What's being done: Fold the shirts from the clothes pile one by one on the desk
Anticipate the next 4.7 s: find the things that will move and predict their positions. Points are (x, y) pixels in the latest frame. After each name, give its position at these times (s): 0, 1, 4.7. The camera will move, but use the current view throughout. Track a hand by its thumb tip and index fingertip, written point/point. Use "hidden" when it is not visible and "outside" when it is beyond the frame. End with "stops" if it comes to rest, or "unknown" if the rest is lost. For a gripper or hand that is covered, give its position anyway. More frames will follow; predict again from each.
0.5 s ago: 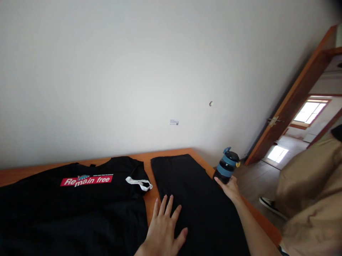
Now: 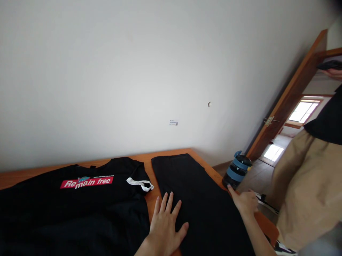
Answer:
black and blue water bottle: (237, 171) (230, 180) (230, 180)
left hand: (191, 222)/(182, 200) outside/(191, 218) unknown
right hand: (231, 184)/(242, 185) (202, 190)/(206, 182) outside

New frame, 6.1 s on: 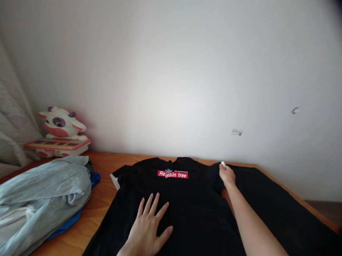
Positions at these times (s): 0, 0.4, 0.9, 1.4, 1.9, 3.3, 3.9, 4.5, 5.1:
black T-shirt with red logo and white trim: (171, 215) (170, 217) (167, 222) (166, 214) (168, 216) (169, 212) (169, 212) (162, 216) (164, 217)
left hand: (171, 229)/(169, 202) (171, 228)/(169, 203) (170, 210)/(167, 199) (182, 187)/(186, 181) (183, 177)/(184, 178) (205, 177)/(203, 172) (179, 167)/(180, 163) (120, 175)/(114, 179) (149, 165)/(148, 160)
right hand: (222, 164)/(220, 167) (190, 176)/(193, 167) (208, 193)/(203, 184) (212, 190)/(208, 186) (219, 188)/(216, 185) (210, 193)/(204, 187) (208, 193)/(202, 186) (198, 197)/(197, 197) (198, 197)/(196, 196)

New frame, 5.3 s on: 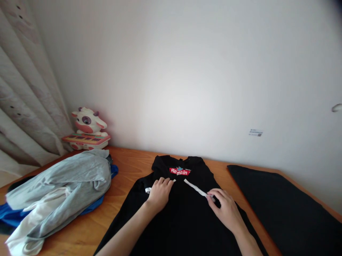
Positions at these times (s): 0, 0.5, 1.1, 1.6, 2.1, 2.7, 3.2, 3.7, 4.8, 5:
black T-shirt with red logo and white trim: (175, 212) (175, 203) (177, 198) (176, 203) (175, 204) (181, 202) (181, 203) (181, 206) stops
left hand: (166, 189)/(174, 185) (167, 188)/(172, 184) (167, 187)/(170, 179) (158, 177)/(159, 174) (151, 179)/(149, 180) (154, 163)/(154, 170) (161, 156)/(159, 157) (158, 196)/(161, 171) (158, 189)/(157, 191) (152, 177)/(154, 173)
right hand: (209, 196)/(208, 195) (187, 164)/(186, 163) (181, 156)/(183, 153) (169, 172)/(173, 177) (160, 175)/(162, 174) (174, 169)/(176, 168) (172, 172)/(175, 167) (167, 173)/(174, 165) (161, 171)/(165, 166) (164, 171)/(170, 165)

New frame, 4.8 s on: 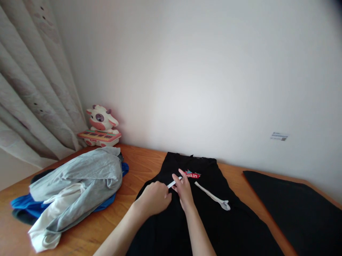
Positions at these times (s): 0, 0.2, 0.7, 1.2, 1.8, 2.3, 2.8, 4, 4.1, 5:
left hand: (170, 192)/(168, 195) (163, 179)/(165, 174) (155, 193)/(167, 179) (146, 185)/(153, 182) (178, 171)/(179, 168) (177, 160)/(174, 162) (178, 178)/(176, 171) (176, 168)/(175, 161) (177, 168)/(174, 161) (182, 181)/(179, 170)
right hand: (174, 174)/(177, 168) (176, 174)/(181, 167) (178, 177)/(181, 173) (180, 187)/(179, 181) (216, 206)/(214, 196) (216, 204)/(214, 195) (217, 204)/(215, 195) (209, 174)/(209, 173) (207, 174)/(210, 170) (198, 186)/(200, 175)

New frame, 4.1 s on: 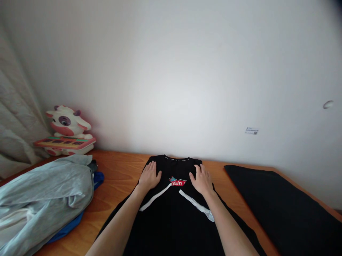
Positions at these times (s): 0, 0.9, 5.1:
left hand: (160, 171)/(158, 163) (165, 184)/(163, 173) unknown
right hand: (191, 173)/(194, 169) (182, 188)/(184, 175) unknown

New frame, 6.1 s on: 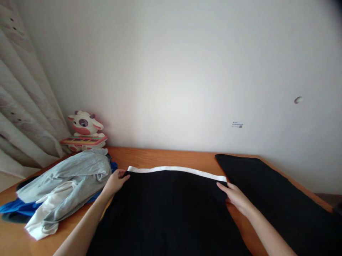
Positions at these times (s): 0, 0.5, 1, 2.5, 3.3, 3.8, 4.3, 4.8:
black T-shirt with red logo and white trim: (170, 213) (164, 212) (171, 214) (173, 209) (173, 206) stops
right hand: (216, 180)/(214, 181) (203, 198)/(199, 193) unknown

